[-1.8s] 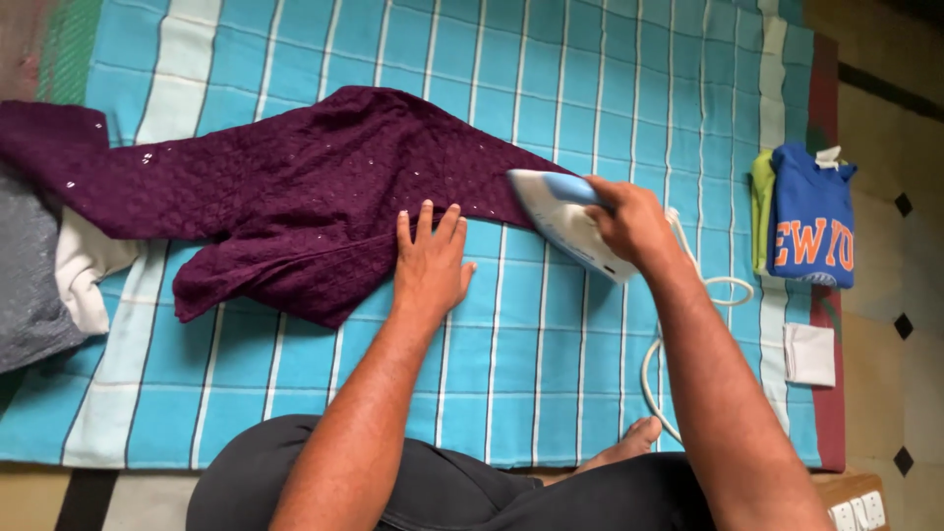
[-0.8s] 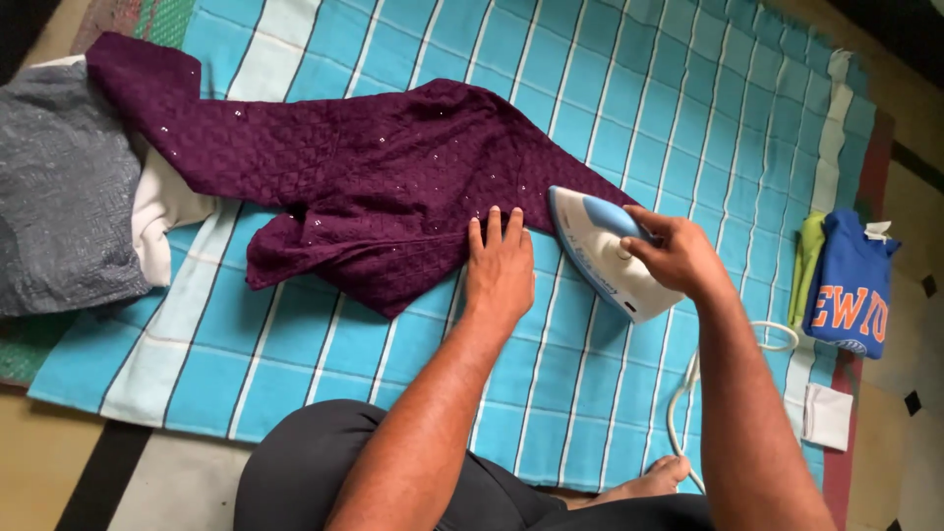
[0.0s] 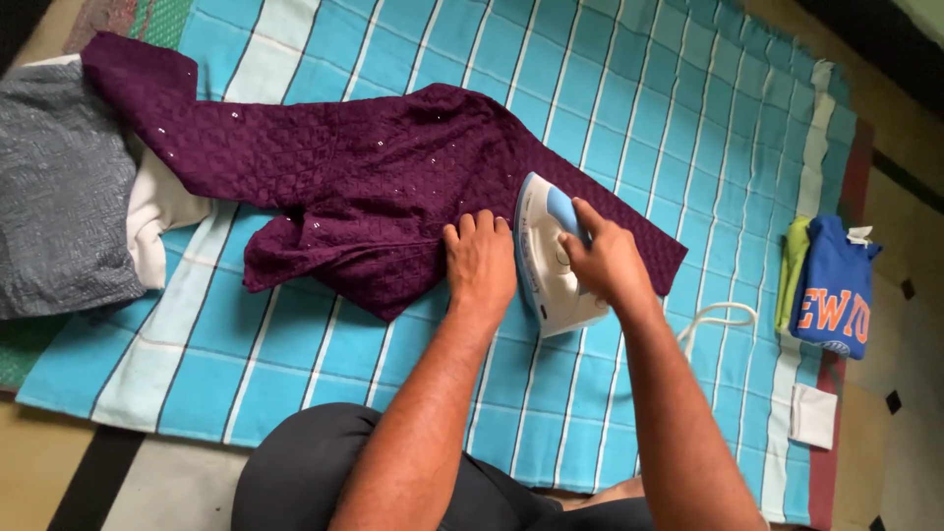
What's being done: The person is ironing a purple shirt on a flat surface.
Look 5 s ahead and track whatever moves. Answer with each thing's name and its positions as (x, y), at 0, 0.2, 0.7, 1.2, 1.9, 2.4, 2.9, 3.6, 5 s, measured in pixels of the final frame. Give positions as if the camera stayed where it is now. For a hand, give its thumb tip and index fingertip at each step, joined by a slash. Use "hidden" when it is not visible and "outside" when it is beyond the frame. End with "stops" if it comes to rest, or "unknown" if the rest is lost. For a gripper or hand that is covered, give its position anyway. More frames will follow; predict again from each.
purple sequined shirt: (391, 184) (391, 182) (390, 183) (395, 187) (398, 183) (408, 181) (413, 187) (411, 184) (403, 171)
blue and white iron: (558, 258) (559, 229) (553, 200) (565, 206) (659, 272) (681, 268) (711, 289) (780, 303) (840, 271)
left hand: (500, 243)/(500, 230) (500, 237)/(498, 226) (498, 239)/(496, 228) (498, 245)/(496, 225) (497, 254)/(498, 220) (498, 254)/(503, 223) (563, 261)/(576, 205) (628, 246)/(628, 189) (618, 242)/(621, 185)
right hand: (564, 234)/(580, 193) (565, 201)/(581, 165) (559, 170)/(572, 133) (570, 174)/(585, 140) (668, 253)/(685, 220) (679, 243)/(695, 211) (701, 278)/(704, 240) (785, 316)/(781, 284) (787, 301)/(813, 290)

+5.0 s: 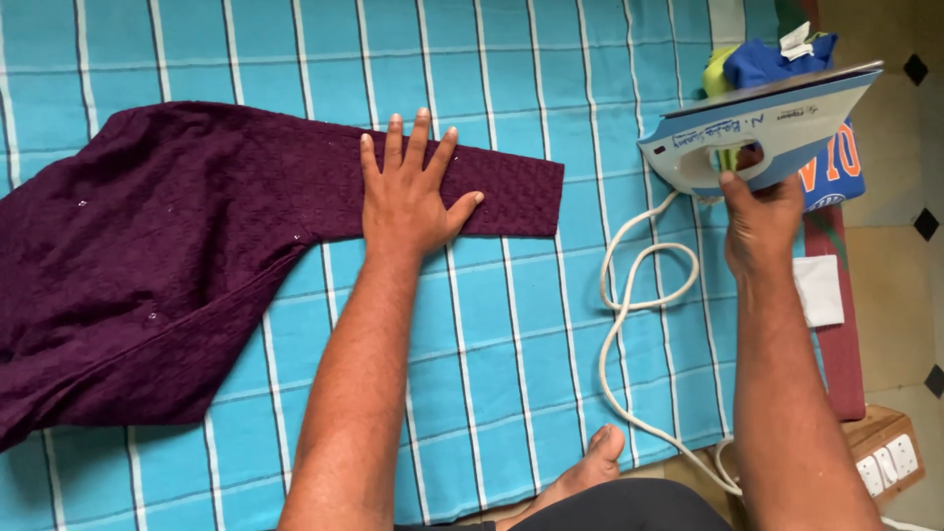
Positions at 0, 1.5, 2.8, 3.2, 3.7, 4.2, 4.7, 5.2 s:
purple sequined shirt: (147, 258) (233, 268) outside outside outside (126, 393) outside (124, 208)
blue and white iron: (752, 133) (705, 172) stops
left hand: (479, 198)/(452, 130) (208, 271)/(216, 253) outside unknown
right hand: (723, 178)/(755, 149) (477, 289)/(489, 243) (22, 509)/(67, 416) (101, 360)/(168, 243) (250, 360)/(97, 332) (745, 112)/(746, 65) outside (528, 275)/(502, 259)

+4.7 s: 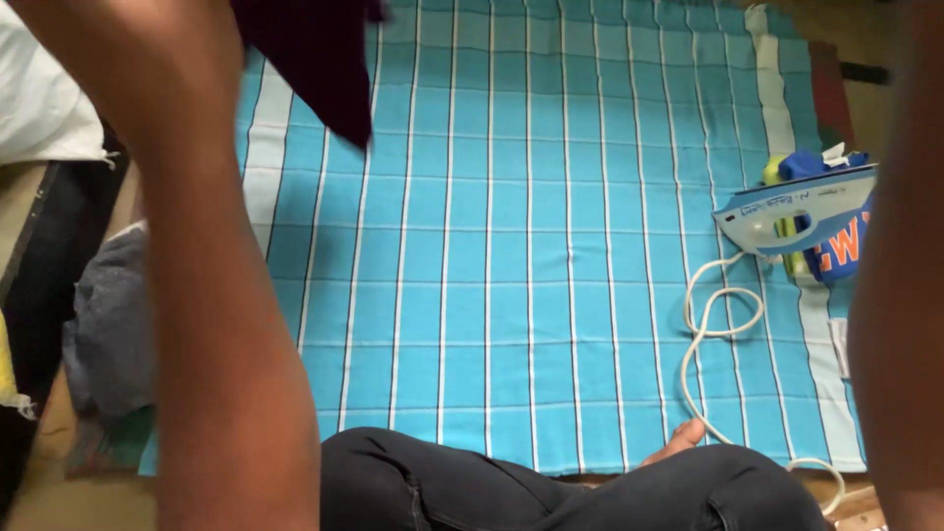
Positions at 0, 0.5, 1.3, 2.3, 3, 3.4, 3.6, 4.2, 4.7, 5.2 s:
purple sequined shirt: (317, 52) (397, 203) (400, 179) (388, 180) (391, 198) (402, 194) (402, 194) (394, 191) (386, 194) (383, 191)
blue and white iron: (794, 211) (794, 211) (794, 211) (794, 211) (794, 211) (794, 211) (794, 198) (802, 195) (642, 279) (624, 257)
left hand: (240, 59)/(212, 33) (415, 328)/(405, 289) (496, 285)/(490, 239) (462, 193)/(473, 184) (491, 280)/(481, 233) (477, 324)/(467, 262) (471, 311)/(449, 259) (474, 313)/(463, 264) (479, 318)/(476, 270) (476, 327)/(474, 273)
right hand: (777, 23)/(778, 6) (638, 291)/(616, 276) (580, 256)/(596, 221) (646, 223)/(644, 213) (585, 252)/(611, 213) (730, 234)/(745, 221) (783, 256)/(816, 249) (801, 224)/(828, 214) (653, 259)/(656, 237) (630, 230)/(639, 224)

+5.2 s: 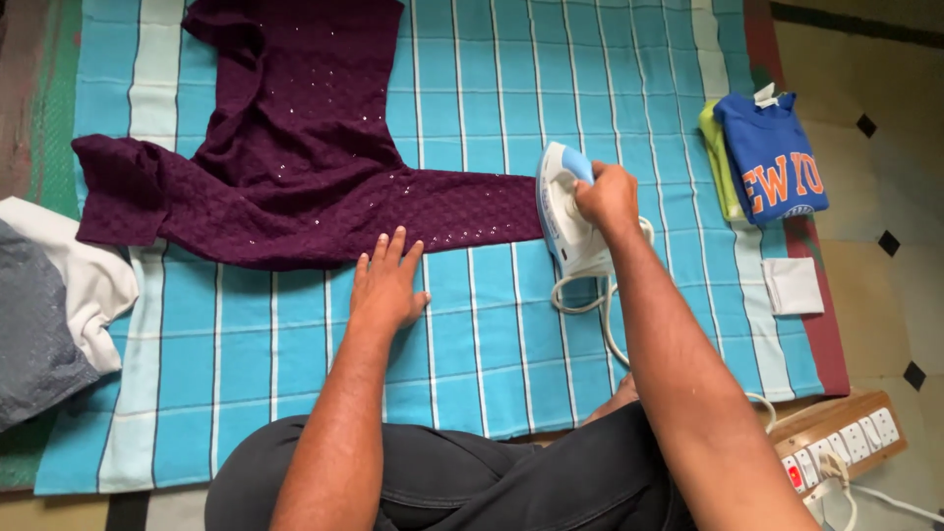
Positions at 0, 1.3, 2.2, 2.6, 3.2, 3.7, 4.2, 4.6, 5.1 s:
purple sequined shirt: (302, 155) (303, 147) (290, 161) (295, 156) (297, 154) (292, 151) (286, 139) (295, 140) (306, 135)
blue and white iron: (572, 211) (555, 235) (437, 247) (476, 257) (413, 216) (412, 199) (490, 198) (544, 223) (540, 210)
left hand: (426, 298)/(418, 240) (407, 252)/(391, 201) (390, 302)/(366, 212) (376, 250)/(367, 207) (368, 247)/(364, 199) (368, 246)/(364, 198) (364, 242)/(360, 193) (454, 217)/(445, 176) (459, 222)/(445, 171)
right hand: (577, 182)/(585, 175) (552, 235)/(547, 199) (441, 256)/(422, 223) (467, 237)/(473, 205) (408, 176)/(433, 172) (411, 148)/(439, 147) (482, 168)/(495, 137) (543, 207)/(537, 170) (537, 204)/(532, 167)

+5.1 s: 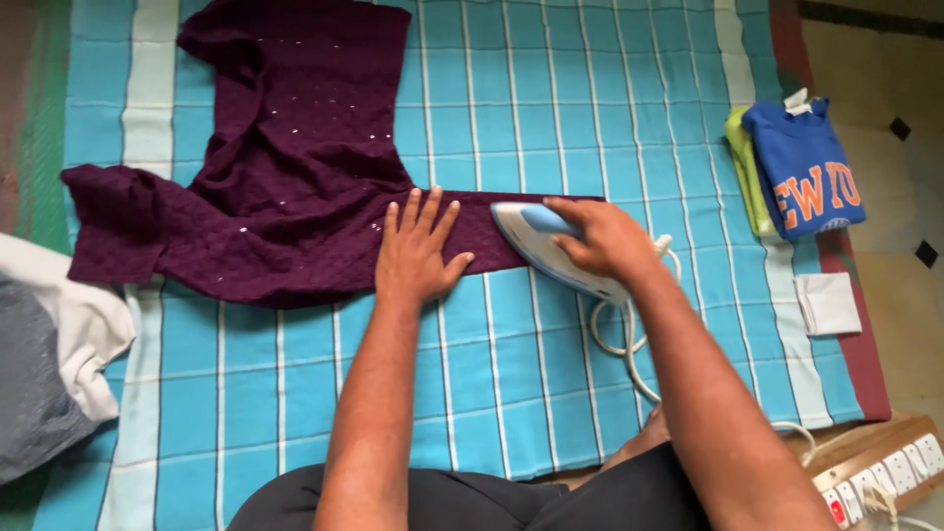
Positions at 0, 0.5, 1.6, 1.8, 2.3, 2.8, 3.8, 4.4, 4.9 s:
blue and white iron: (561, 248) (600, 247) (602, 262) (574, 260) (491, 231) (453, 247) (476, 232) (646, 257) (628, 233)
left hand: (471, 256)/(455, 200) (470, 256)/(455, 200) (455, 265)/(434, 210) (413, 282)/(404, 234) (391, 264)/(385, 235) (381, 279)/(381, 234) (349, 257)/(369, 233) (415, 244)/(415, 208) (500, 253)/(484, 206)
right hand: (557, 240)/(551, 199) (596, 217)/(607, 187) (589, 255)/(583, 211) (562, 250)/(554, 205) (477, 199)/(486, 161) (442, 209)/(458, 176) (465, 194)/(476, 164) (650, 226)/(653, 198) (624, 213)/(620, 180)

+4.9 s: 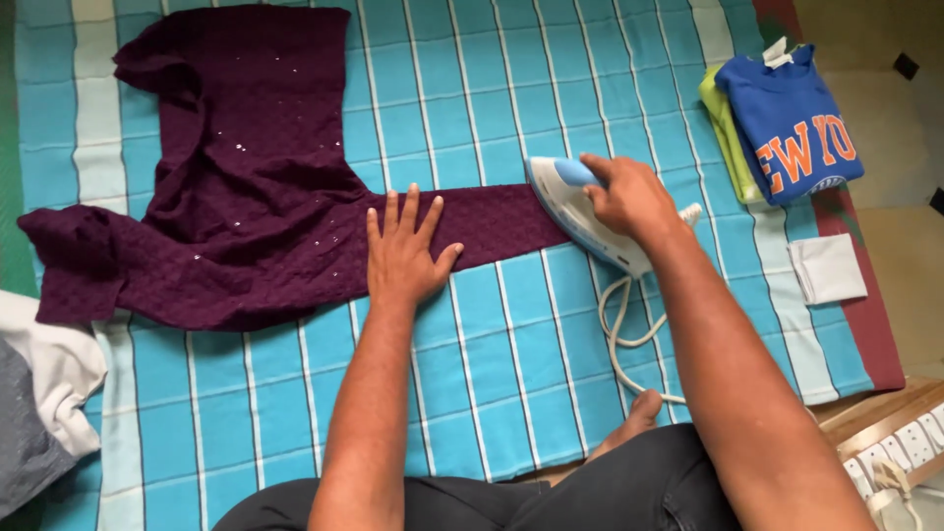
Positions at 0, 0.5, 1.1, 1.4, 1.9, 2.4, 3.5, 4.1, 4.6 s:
purple sequined shirt: (254, 180) (268, 173) (270, 176) (270, 172) (251, 178) (228, 193) (214, 182) (41, 266) (35, 191)
blue and white iron: (590, 214) (736, 247) (813, 175) (756, 162) (749, 151) (740, 163) stops
left hand: (459, 245)/(438, 197) (465, 245)/(446, 195) (457, 244)/(438, 196) (456, 244)/(438, 195) (454, 245)/(432, 198) (440, 255)/(420, 206) (326, 276)/(331, 263) outside outside
right hand: (586, 192)/(581, 156) (755, 235)/(728, 201) (812, 206)/(830, 180) (740, 189)/(768, 162) (725, 188)/(758, 158) (614, 235)/(613, 211) (567, 252)/(553, 233) (429, 235)/(422, 202) (495, 124)/(497, 80)

